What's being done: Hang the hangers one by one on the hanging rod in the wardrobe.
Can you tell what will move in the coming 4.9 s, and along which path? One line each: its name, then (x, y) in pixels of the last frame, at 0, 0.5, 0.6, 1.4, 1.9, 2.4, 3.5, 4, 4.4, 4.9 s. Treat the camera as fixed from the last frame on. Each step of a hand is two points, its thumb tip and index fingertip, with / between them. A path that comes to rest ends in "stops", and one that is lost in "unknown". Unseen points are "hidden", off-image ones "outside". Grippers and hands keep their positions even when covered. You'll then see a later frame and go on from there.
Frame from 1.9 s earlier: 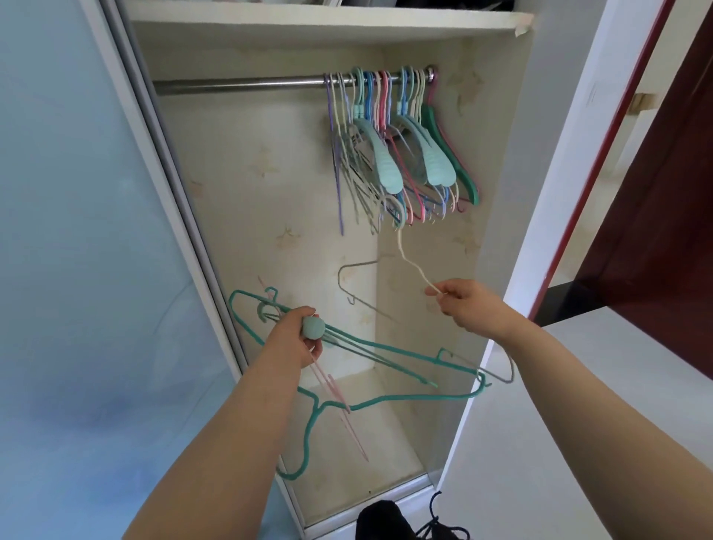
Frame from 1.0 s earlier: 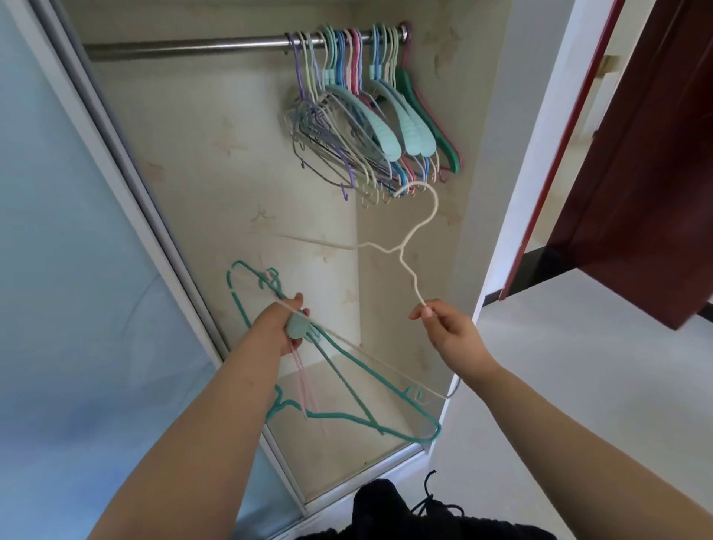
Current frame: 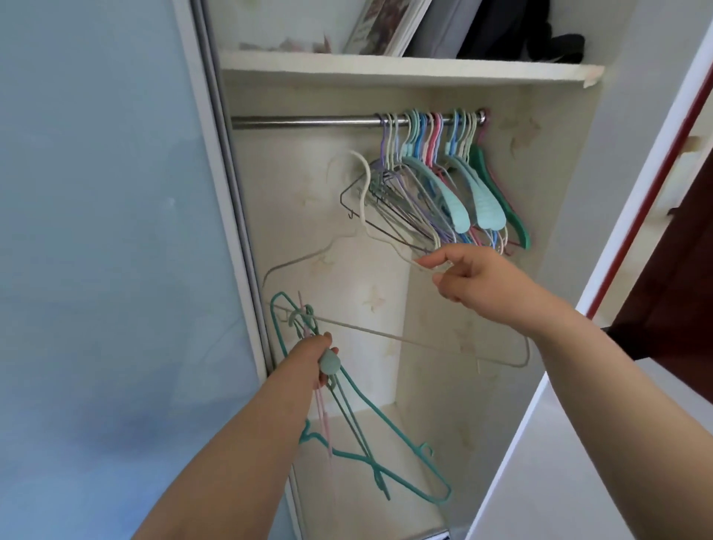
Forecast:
cream wire hanger: (384, 289) (388, 209) (384, 192) (392, 209) (392, 209) (392, 209) (392, 209) (392, 209) (392, 209) hidden
wide mint plastic hanger: (328, 360) (329, 333) (332, 325) (348, 301) (373, 321) (424, 356) (407, 399) (395, 386) (379, 250) (371, 174)
green wire hanger: (354, 423) (345, 391) (353, 386) (375, 370) (362, 379) (360, 431) (373, 431) (392, 421) (365, 396) (377, 350)
pink wire hanger: (320, 401) (320, 379) (326, 376) (344, 360) (360, 351) (359, 377) (344, 403) (350, 406) (332, 379) (345, 335)
large teal plastic hanger: (351, 412) (352, 385) (357, 381) (376, 375) (322, 431) (320, 451) (363, 417) (369, 419) (354, 396) (367, 361)
left hand: (333, 333)/(329, 338) (337, 307)/(335, 312) (343, 299)/(342, 304) (339, 273)/(346, 291) (342, 318)/(354, 337) (355, 370)/(359, 370) (360, 335)/(344, 346) (334, 332)/(337, 338) (345, 307)/(332, 323) (349, 277)/(346, 278)
right hand: (431, 275)/(417, 266) (402, 209)/(391, 187) (390, 187)/(385, 170) (364, 295)/(361, 287) (412, 311)/(418, 287) (468, 325)/(479, 327) (445, 383)/(446, 381) (448, 393)/(413, 361) (427, 274)/(410, 240) (400, 182)/(390, 170)

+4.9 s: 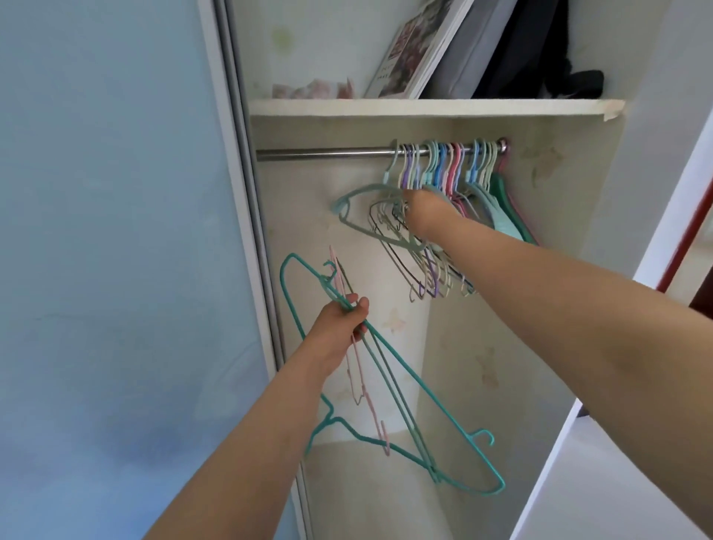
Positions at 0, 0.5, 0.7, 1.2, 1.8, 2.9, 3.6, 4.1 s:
wide mint plastic hanger: (388, 206) (412, 226) stops
green wire hanger: (390, 379) (403, 404) (396, 404) (383, 400) (393, 378) (440, 367) (426, 366) (416, 366)
pink wire hanger: (359, 362) (360, 382) (367, 399) (380, 400) (367, 412) (380, 365) (387, 383) (367, 385)
large teal plastic hanger: (379, 390) (392, 404) (399, 427) (351, 472) (373, 491) (344, 472) (370, 461) (387, 428)
left hand: (363, 304)/(362, 305) (365, 304)/(371, 315) (371, 312)/(378, 317) (360, 337)/(375, 339) (371, 381)/(369, 361) (358, 378)/(378, 384) (397, 379)/(404, 400) (367, 350)/(376, 368)
right hand: (417, 213)/(407, 200) (359, 356)/(367, 330) (381, 390)/(381, 360) (398, 373)/(418, 329) (394, 444)/(435, 390) (486, 441)/(497, 374) (494, 447)/(473, 387) (459, 444)/(447, 433)

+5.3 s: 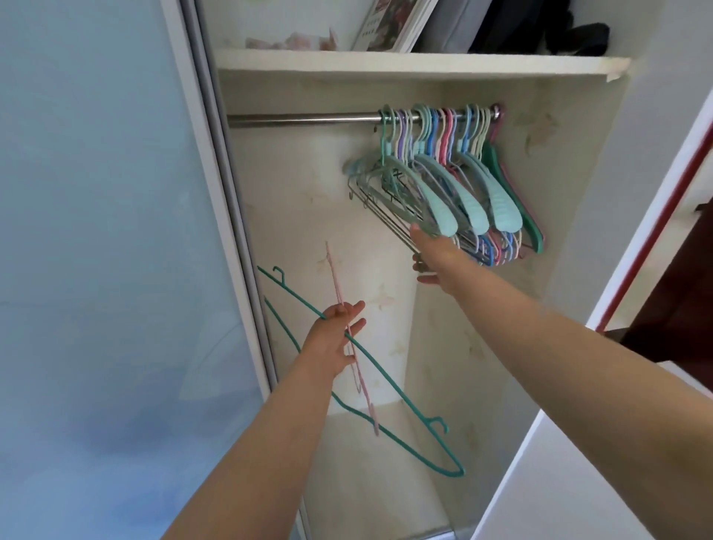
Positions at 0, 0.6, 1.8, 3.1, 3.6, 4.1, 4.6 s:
pink wire hanger: (351, 340) (394, 345) (436, 377) (377, 219) (377, 219) (377, 219) hidden
large teal plastic hanger: (356, 373) (364, 382) (308, 388) (325, 298) (332, 298) (365, 195) (385, 213)
left hand: (364, 308)/(354, 311) (362, 314)/(362, 314) (306, 330)/(295, 314) (300, 263)/(284, 238) (308, 313)/(298, 315) (353, 288)/(355, 284) (348, 294)/(353, 290)
right hand: (411, 223)/(412, 247) (458, 392)/(464, 358) (483, 426)/(489, 436) (367, 310)/(355, 364) (391, 296)/(378, 292) (403, 209)/(386, 182) (419, 216)/(415, 193)

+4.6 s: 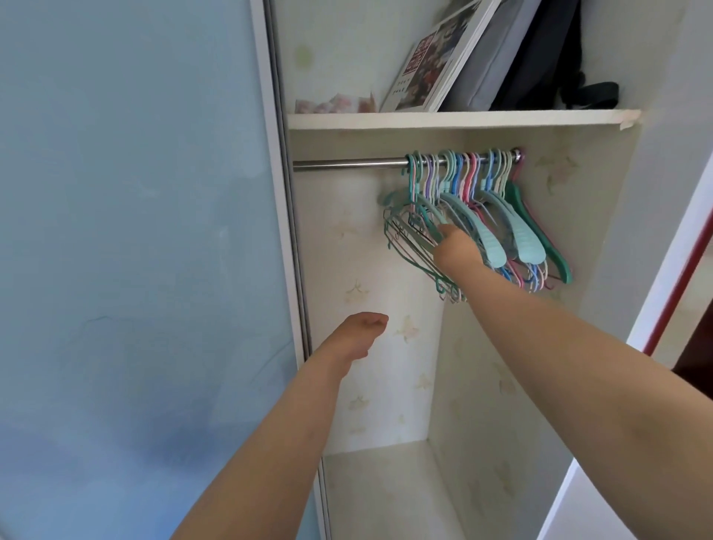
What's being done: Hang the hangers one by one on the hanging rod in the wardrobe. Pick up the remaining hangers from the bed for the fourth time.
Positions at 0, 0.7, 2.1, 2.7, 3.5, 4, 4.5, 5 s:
left hand: (383, 319)/(386, 316) (511, 412)/(519, 410) unknown
right hand: (448, 247)/(443, 227) (563, 445)/(530, 439) unknown

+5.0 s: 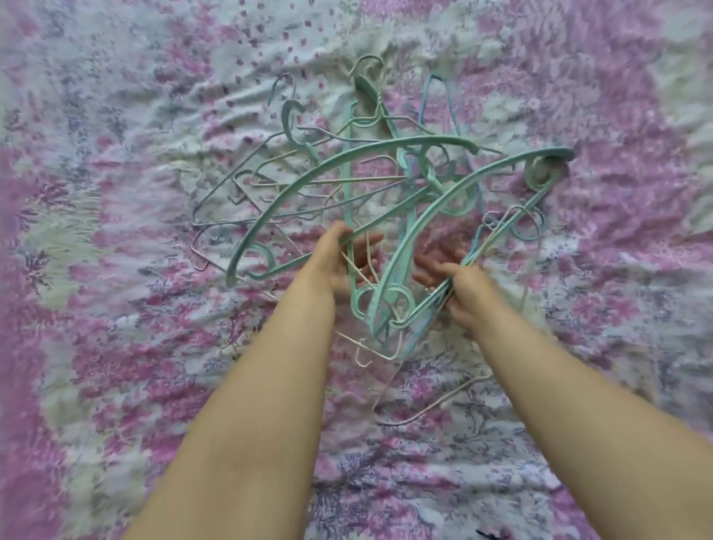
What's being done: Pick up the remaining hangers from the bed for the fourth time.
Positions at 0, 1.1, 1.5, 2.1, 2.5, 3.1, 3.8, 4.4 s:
bunch of mint, blue and white hangers: (384, 228) outside outside outside outside (172, 423) (217, 392) (189, 455)
beige wire hanger: (373, 131) (373, 131) (373, 131) (373, 131) (373, 131) (373, 131) (373, 131) (257, 295)
lavender wire hanger: (284, 178) (284, 178) (284, 178) (284, 178) (284, 178) (284, 178) (284, 178) (254, 254)
left hand: (353, 229)/(379, 241) outside outside outside outside (153, 414)/(162, 440) (207, 360)/(236, 378) (177, 451)/(216, 468)
right hand: (433, 265)/(439, 249) outside outside outside outside (232, 293)/(264, 276) (315, 291)/(342, 222) (268, 411)/(268, 406)

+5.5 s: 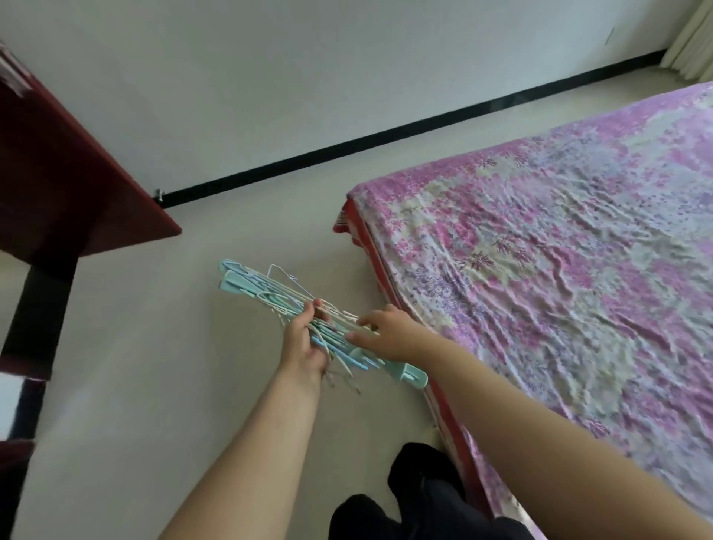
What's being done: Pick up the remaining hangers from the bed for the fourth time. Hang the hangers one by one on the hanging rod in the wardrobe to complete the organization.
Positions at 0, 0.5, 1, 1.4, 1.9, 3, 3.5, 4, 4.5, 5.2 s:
bunch of mint, blue and white hangers: (317, 323) outside outside outside hidden hidden hidden hidden hidden hidden
beige wire hanger: (334, 314) outside outside hidden hidden hidden hidden hidden hidden hidden
lavender wire hanger: (295, 292) (66, 520) outside hidden hidden hidden hidden hidden hidden hidden
left hand: (311, 303)/(322, 305) outside/(61, 539) outside outside unknown
right hand: (343, 333)/(359, 325) outside/(218, 535) outside outside outside unknown

